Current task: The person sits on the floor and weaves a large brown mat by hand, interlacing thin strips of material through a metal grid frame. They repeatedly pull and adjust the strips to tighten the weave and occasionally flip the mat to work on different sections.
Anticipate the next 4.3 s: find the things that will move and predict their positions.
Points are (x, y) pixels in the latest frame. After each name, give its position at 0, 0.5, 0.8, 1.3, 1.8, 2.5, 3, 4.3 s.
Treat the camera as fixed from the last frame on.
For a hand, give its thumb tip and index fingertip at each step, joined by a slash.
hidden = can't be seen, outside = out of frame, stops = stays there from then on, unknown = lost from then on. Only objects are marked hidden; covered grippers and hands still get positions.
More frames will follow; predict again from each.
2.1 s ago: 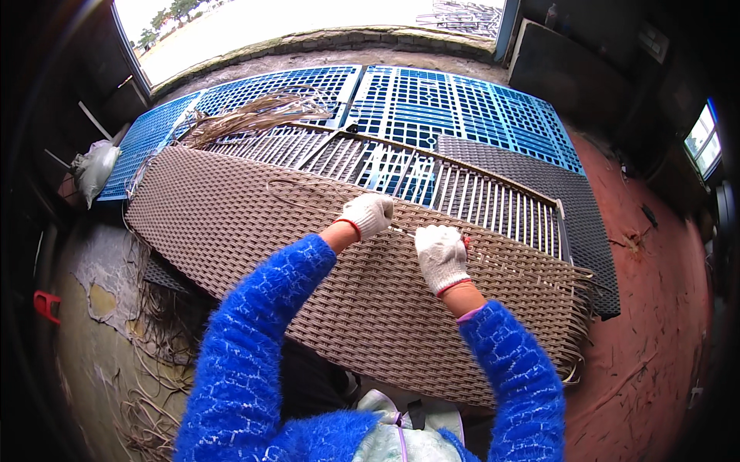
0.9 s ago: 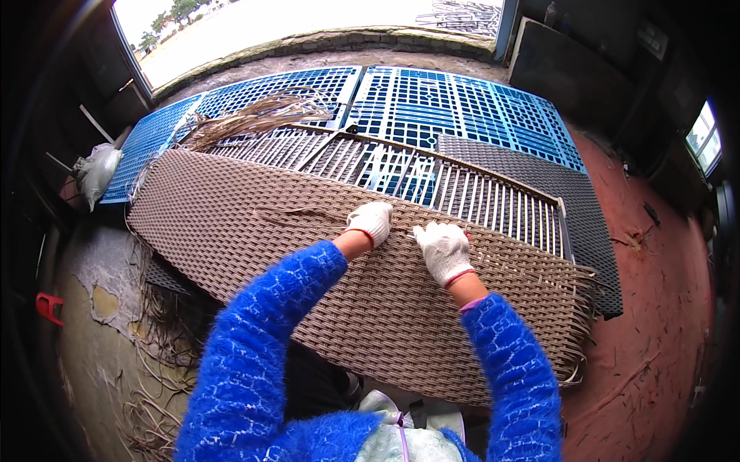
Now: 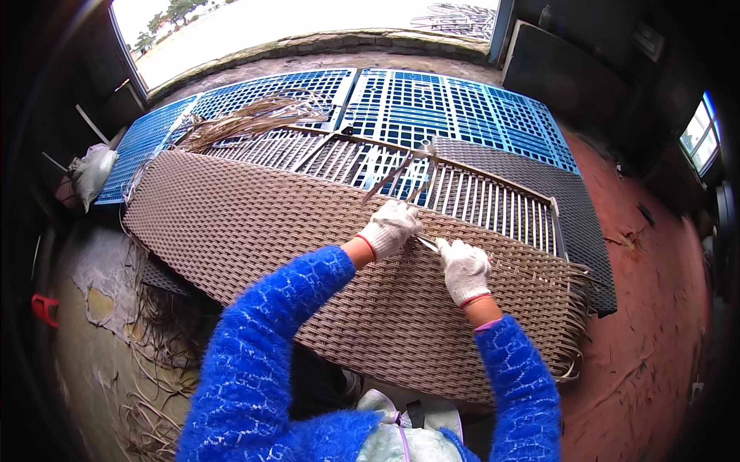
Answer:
metal weaving tool with red handle: (446, 252) (462, 249) (455, 247) (452, 246) (450, 249) (451, 247) (464, 258) (476, 259)
thin brown rattan strip: (405, 179) (361, 189) (399, 188) (374, 171) (379, 165) (404, 192) (436, 219) (389, 216)
left hand: (408, 227)/(412, 226) (442, 223)/(439, 223) (424, 232)/(423, 232) (404, 229)/(401, 226) (401, 226)/(399, 227) (404, 229)/(408, 227) (430, 241)/(439, 234) (443, 245)/(442, 239)
right hand: (448, 253)/(441, 243) (460, 251)/(452, 239) (450, 251)/(446, 242) (443, 249)/(437, 237) (444, 249)/(440, 240) (444, 250)/(440, 240) (460, 264)/(459, 252) (475, 260)/(466, 248)

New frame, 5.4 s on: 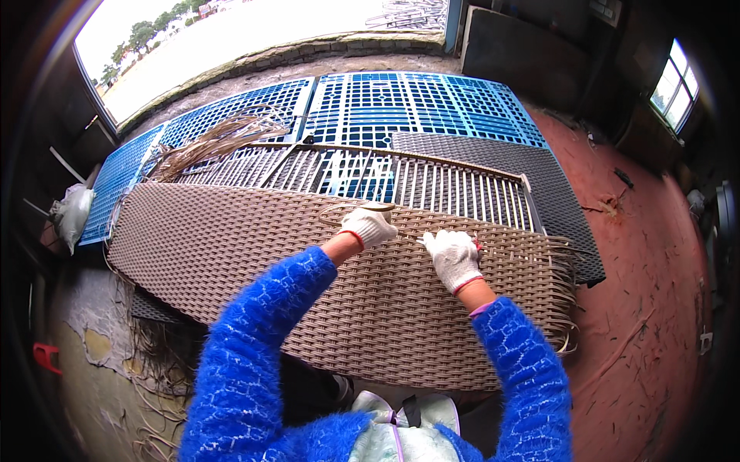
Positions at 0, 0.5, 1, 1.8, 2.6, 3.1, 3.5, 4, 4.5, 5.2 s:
metal weaving tool with red handle: (445, 244) (445, 243) (444, 244) (460, 248) (466, 247) (467, 248) (488, 243) (457, 239) (442, 221) (595, 254)
thin brown rattan strip: (361, 208) (351, 206) (341, 218) (349, 213) (346, 227) (350, 230) (358, 231) (327, 225) (362, 217) (462, 245)
left hand: (392, 230)/(384, 228) (395, 229)/(390, 227) (394, 230)/(387, 231) (418, 237)/(417, 237) (414, 235)/(411, 234) (423, 240)/(418, 236) (441, 247)/(443, 242) (396, 268)/(391, 265) (353, 237)/(365, 199) (348, 238)/(361, 216)
right hand: (435, 246)/(428, 235) (433, 246)/(425, 234) (438, 244)/(434, 242) (454, 253)/(451, 244) (450, 247)/(450, 244) (462, 249)/(459, 245) (479, 249)/(480, 242) (448, 243)/(452, 242) (430, 222)/(429, 230) (598, 238)/(590, 250)

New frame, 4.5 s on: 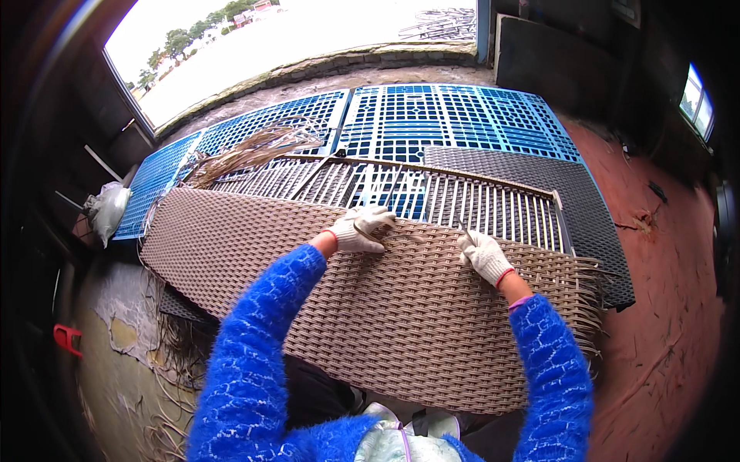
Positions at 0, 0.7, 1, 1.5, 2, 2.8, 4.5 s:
metal weaving tool with red handle: (471, 239) (625, 276) (645, 294) (613, 354) (579, 325) (572, 341) (551, 305)
thin brown rattan strip: (391, 232) (489, 264) (529, 271) (540, 279) (548, 291) (526, 254) (507, 288)
large brown woven mat: (363, 289) (363, 289) (363, 289) (363, 289) (363, 288) (365, 298) (373, 305)
left hand: (382, 251)/(394, 215) (376, 253)/(389, 232) (383, 262)/(390, 214) (456, 267)/(467, 247) (513, 282)/(509, 270) (511, 266)/(511, 273) (369, 263)/(382, 250)
right hand: (458, 240)/(457, 247) (629, 258)/(620, 272) (652, 273)/(644, 288) (620, 327)/(614, 333) (573, 325)/(571, 330) (562, 340)/(556, 342) (536, 299)/(537, 299)

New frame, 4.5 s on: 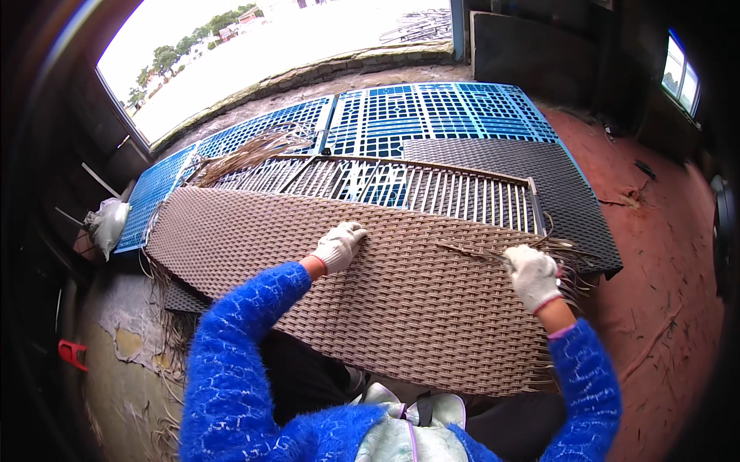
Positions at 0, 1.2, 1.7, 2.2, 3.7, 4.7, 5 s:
metal weaving tool with red handle: (526, 266) (538, 247) (494, 254) (489, 251) (517, 246) (499, 254) (498, 251)
thin brown rattan strip: (480, 253) (427, 234) (450, 243) (407, 199) (434, 231) (393, 220) (394, 219)
left hand: (352, 243)/(364, 231) (399, 210)/(396, 216) (447, 246)/(445, 244) (432, 235)/(426, 236) (497, 236)/(495, 234) (461, 245)/(458, 242) (462, 242)/(461, 241)
right hand: (510, 261)/(511, 261) (521, 237)/(516, 249) (469, 251)/(472, 259) (479, 253)/(475, 242) (501, 244)/(504, 248) (483, 253)/(484, 249) (485, 251)/(485, 245)

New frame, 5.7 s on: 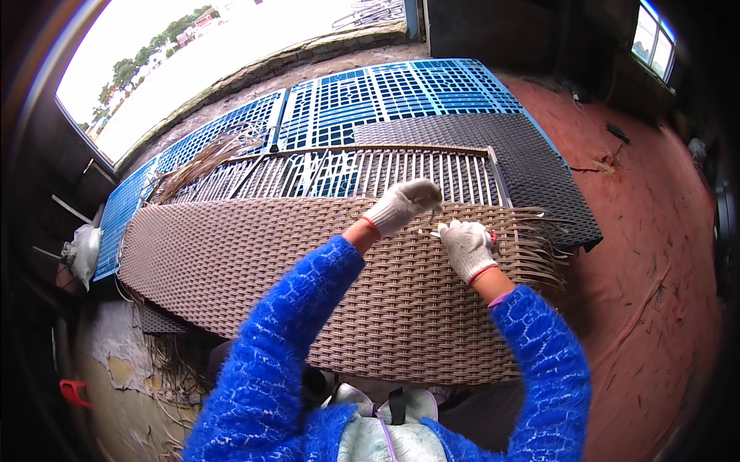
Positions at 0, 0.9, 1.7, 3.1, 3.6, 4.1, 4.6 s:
metal weaving tool with red handle: (461, 236) (460, 235) (483, 228) (487, 235) stops
thin brown rattan strip: (430, 214) (346, 225) (390, 203) (367, 217) (376, 216) (368, 215) (377, 206)
left hand: (435, 204)/(442, 203) (420, 230)/(412, 227) (443, 225)/(444, 224) (432, 227)/(429, 225) (458, 228)/(460, 224) (447, 228)/(448, 223) (433, 228)/(433, 225)
right hand: (450, 238)/(450, 233) (443, 237)/(445, 234) (477, 232)/(477, 229) (469, 238)/(471, 235) (481, 236)/(480, 234) (481, 233)/(482, 229) (479, 240)/(482, 241)

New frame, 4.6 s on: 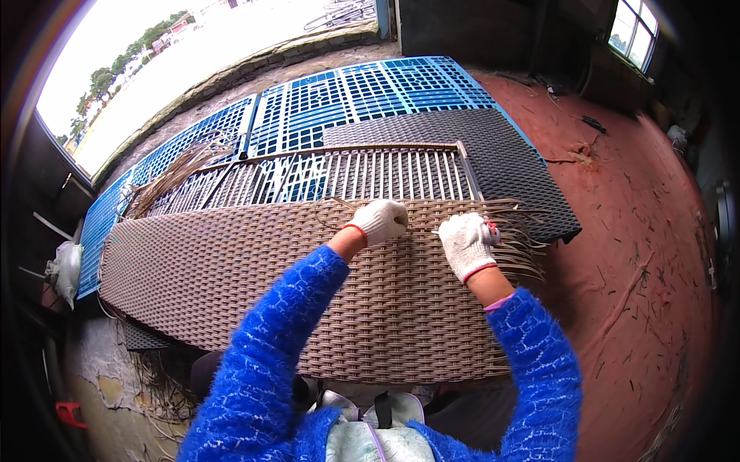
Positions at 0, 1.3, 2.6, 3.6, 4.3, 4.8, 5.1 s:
metal weaving tool with red handle: (465, 232) (467, 229) (465, 231) (488, 230) (486, 233) (484, 230) (490, 231)
thin brown rattan strip: (345, 210) (341, 217) (344, 208) (338, 217) (351, 220) (355, 221) (358, 223)
left hand: (403, 229)/(403, 226) (423, 230)/(430, 224) (395, 228)/(397, 225) (449, 217)/(449, 214) (433, 223)/(425, 224) (433, 228)/(426, 226) (449, 227)/(448, 222)
right hand: (451, 239)/(455, 239) (445, 235)/(446, 227) (446, 234)/(449, 233) (476, 233)/(476, 229) (468, 235)/(470, 231) (464, 231)/(467, 232) (475, 236)/(476, 228)

